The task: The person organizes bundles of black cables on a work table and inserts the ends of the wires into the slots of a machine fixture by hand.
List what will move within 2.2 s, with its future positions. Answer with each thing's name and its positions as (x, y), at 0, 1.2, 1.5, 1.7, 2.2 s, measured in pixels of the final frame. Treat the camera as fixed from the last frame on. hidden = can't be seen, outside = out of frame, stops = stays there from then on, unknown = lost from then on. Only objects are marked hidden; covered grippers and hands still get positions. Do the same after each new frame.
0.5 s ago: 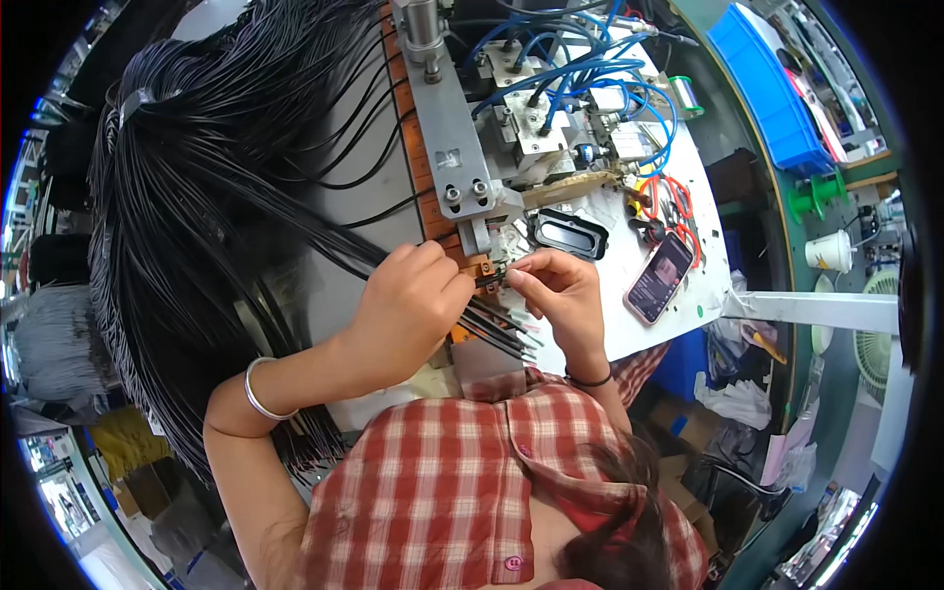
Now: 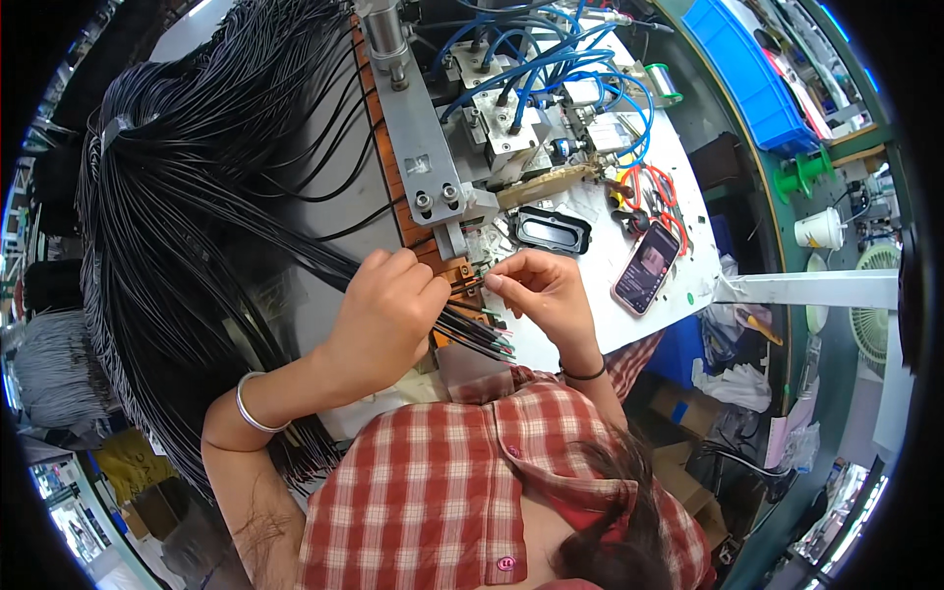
single black cable: (465, 286) (362, 230) stops

